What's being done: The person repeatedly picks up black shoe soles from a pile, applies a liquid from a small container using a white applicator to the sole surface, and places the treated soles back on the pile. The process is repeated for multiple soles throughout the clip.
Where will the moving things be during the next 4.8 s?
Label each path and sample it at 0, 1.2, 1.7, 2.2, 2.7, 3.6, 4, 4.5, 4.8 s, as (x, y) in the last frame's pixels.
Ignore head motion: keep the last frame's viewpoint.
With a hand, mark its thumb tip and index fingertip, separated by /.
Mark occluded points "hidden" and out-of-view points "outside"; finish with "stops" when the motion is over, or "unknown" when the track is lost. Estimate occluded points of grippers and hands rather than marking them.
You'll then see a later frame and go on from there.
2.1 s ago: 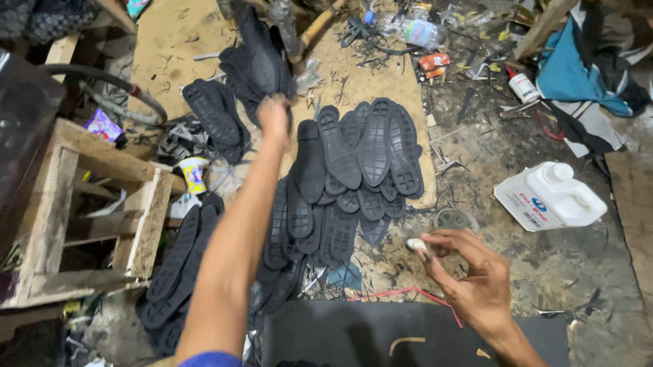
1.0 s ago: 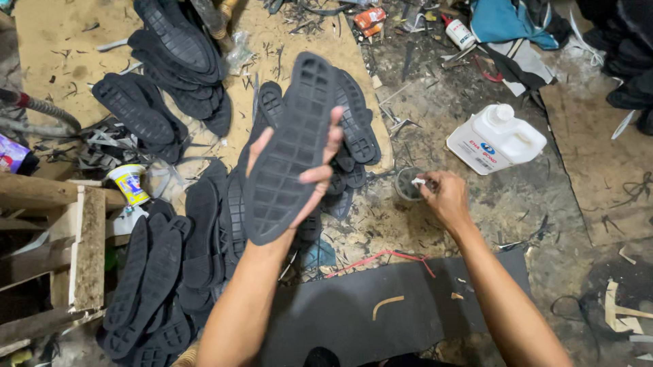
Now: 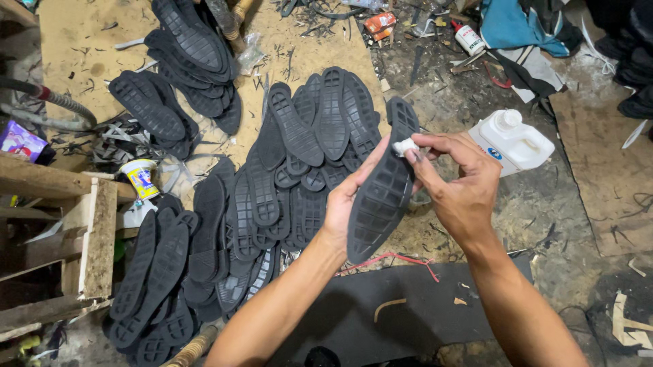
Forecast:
small white applicator wad: (404, 147) (344, 235) (340, 233) (364, 207) (431, 150) (427, 164) (354, 229) (368, 222) (404, 172)
black rubber shoe sole: (384, 186) (364, 164) (351, 166) (348, 169) (333, 167) (347, 173) (350, 175) (355, 181) (365, 191)
left hand: (370, 169)/(395, 134) (346, 150)/(359, 116) (323, 141)/(338, 113) (322, 141)/(337, 113) (308, 140)/(353, 125) (328, 150)/(354, 112) (331, 154)/(355, 115) (336, 158)/(368, 119) (346, 169)/(384, 131)
right hand: (410, 155)/(415, 140) (358, 242)/(355, 224) (355, 242)/(353, 227) (371, 216)/(371, 202) (438, 159)/(442, 146) (432, 171)/(435, 160) (365, 241)/(365, 223) (379, 233)/(379, 217) (413, 181)/(416, 165)

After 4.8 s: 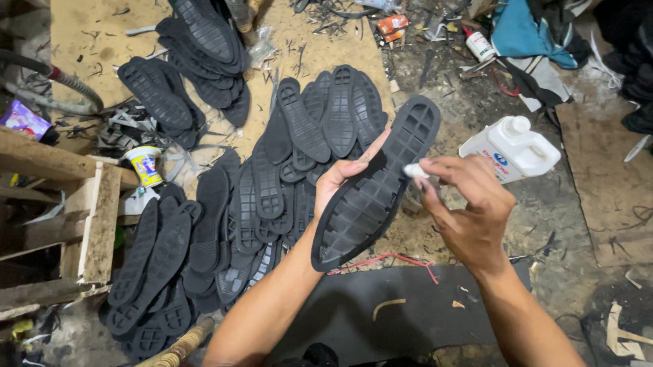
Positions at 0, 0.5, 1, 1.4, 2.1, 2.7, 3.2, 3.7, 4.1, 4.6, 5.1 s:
small white applicator wad: (414, 170) (423, 174) (468, 139) (477, 128) (432, 154) (406, 171) (402, 172) (344, 238) (401, 167) (398, 199) (420, 179)
black rubber shoe sole: (373, 189) (377, 189) (384, 197) (392, 202) (393, 205) (388, 200) (377, 193) (366, 184) (371, 191) (258, 99) (207, 19)
left hand: (355, 165)/(395, 130) (356, 171)/(401, 133) (364, 182)/(418, 141) (373, 190)/(428, 154) (376, 178)/(427, 154) (358, 151)/(414, 148) (351, 144)/(403, 137) (340, 141)/(385, 132) (348, 149)/(393, 142) (213, 67)/(231, 57) (313, 121)/(284, 115)
right hand: (422, 180)/(427, 165) (434, 181)/(437, 167) (475, 151)/(484, 137) (481, 136)/(493, 128) (439, 167)/(445, 153) (408, 185)/(415, 173) (412, 180)/(413, 168) (356, 248)/(355, 237) (410, 175)/(410, 162) (405, 210)/(405, 191) (425, 188)/(422, 170)

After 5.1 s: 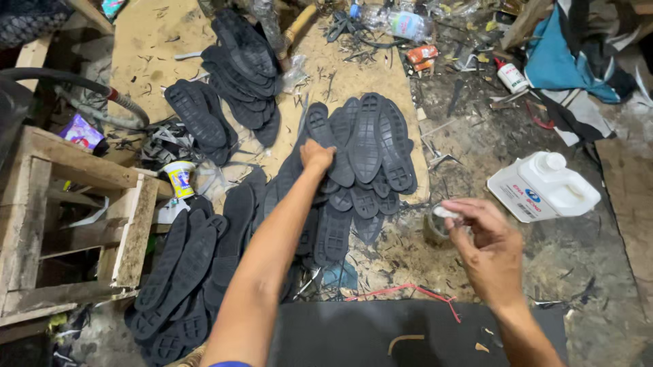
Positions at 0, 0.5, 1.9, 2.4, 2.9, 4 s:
small white applicator wad: (444, 212) (467, 204) (410, 209) (373, 253) (366, 260) (417, 213)
black rubber shoe sole: (330, 145) (336, 166) (410, 224) (396, 202) (384, 194) (383, 196)
left hand: (339, 145)/(312, 137) (323, 156)/(332, 138) (395, 201)/(417, 174) (379, 181)/(398, 157) (361, 171)/(384, 157) (358, 170)/(396, 165)
right hand: (449, 221)/(447, 203) (468, 210)/(471, 197) (415, 218)/(422, 200) (383, 267)/(387, 249) (378, 272)/(378, 255) (424, 221)/(428, 206)

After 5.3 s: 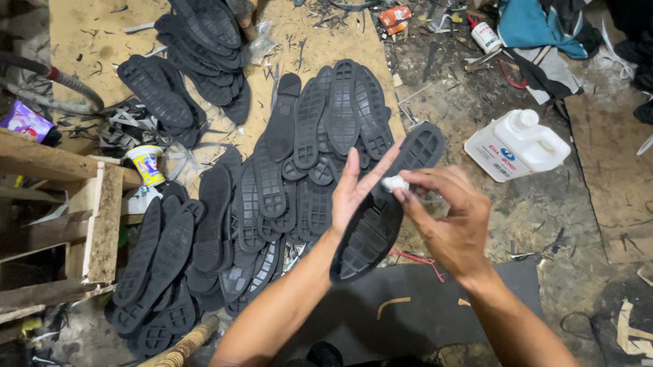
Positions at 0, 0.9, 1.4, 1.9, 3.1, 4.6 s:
small white applicator wad: (394, 183) (423, 160) (455, 133) (452, 131) (416, 179) (382, 199)
black rubber shoe sole: (384, 206) (387, 214) (386, 213) (386, 214) (374, 200) (359, 168)
left hand: (348, 148)/(410, 142) (350, 154)/(418, 152) (347, 155)/(421, 147) (348, 157)/(422, 152) (328, 143)/(399, 135) (310, 140)/(374, 134)
right hand: (397, 195)/(402, 176) (430, 170)/(435, 154) (459, 144)/(468, 128) (458, 142)/(465, 126) (418, 187)/(423, 175) (384, 217)/(384, 202)

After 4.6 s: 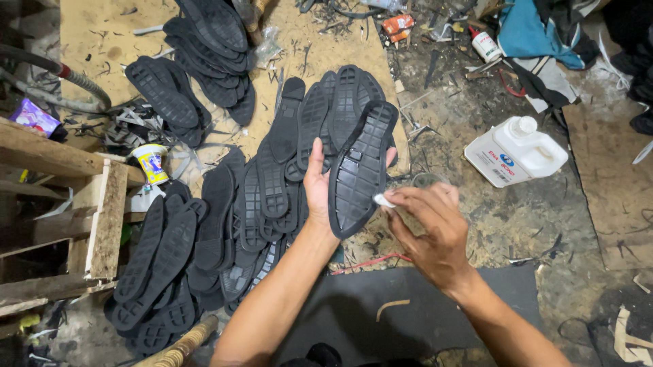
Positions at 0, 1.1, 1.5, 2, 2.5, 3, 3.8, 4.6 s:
small white applicator wad: (384, 200) (434, 177) (416, 181) (448, 152) (426, 158) (432, 181) (443, 176) (448, 169)
black rubber shoe sole: (361, 170) (371, 188) (381, 198) (382, 207) (386, 217) (313, 159) (215, 23) (215, 23)
left hand: (314, 141)/(376, 137) (333, 137)/(392, 132) (338, 144)/(401, 141) (345, 150)/(410, 140) (359, 159)/(421, 156) (267, 130)/(303, 121) (161, 162)/(103, 163) (97, 163)/(32, 177)
right hand: (386, 218)/(386, 202) (437, 189)/(447, 173) (419, 190)/(423, 175) (454, 164)/(460, 149) (430, 168)/(434, 154) (435, 191)/(440, 171) (447, 187)/(453, 168) (453, 178)/(461, 160)

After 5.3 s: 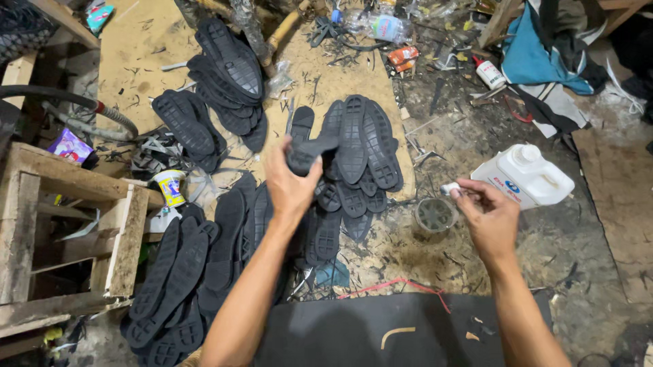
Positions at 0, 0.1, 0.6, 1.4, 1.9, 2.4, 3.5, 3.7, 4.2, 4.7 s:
small white applicator wad: (450, 189) (445, 193) (438, 214) (403, 195) (379, 224) (355, 255) (351, 264) (376, 238) (379, 241) (362, 256)
black rubber shoe sole: (309, 155) (303, 164) (334, 201) (393, 219) (388, 210) (365, 195) (359, 196) (358, 200) (349, 205) (351, 208)
left hand: (317, 160)/(287, 138) (309, 156)/(261, 127) (311, 169)/(345, 160) (378, 198)/(393, 170) (373, 191)/(384, 165) (345, 171)/(363, 151) (337, 166)/(354, 148) (338, 168)/(354, 148) (340, 180)/(361, 153) (338, 183)/(364, 151)
right hand: (454, 195)/(458, 182) (448, 197)/(451, 187) (438, 219)/(439, 209) (408, 202)/(413, 185) (385, 232)/(386, 218) (368, 267)/(364, 249) (362, 279)/(361, 265) (390, 247)/(387, 233) (389, 255)/(392, 235) (375, 271)/(371, 254)

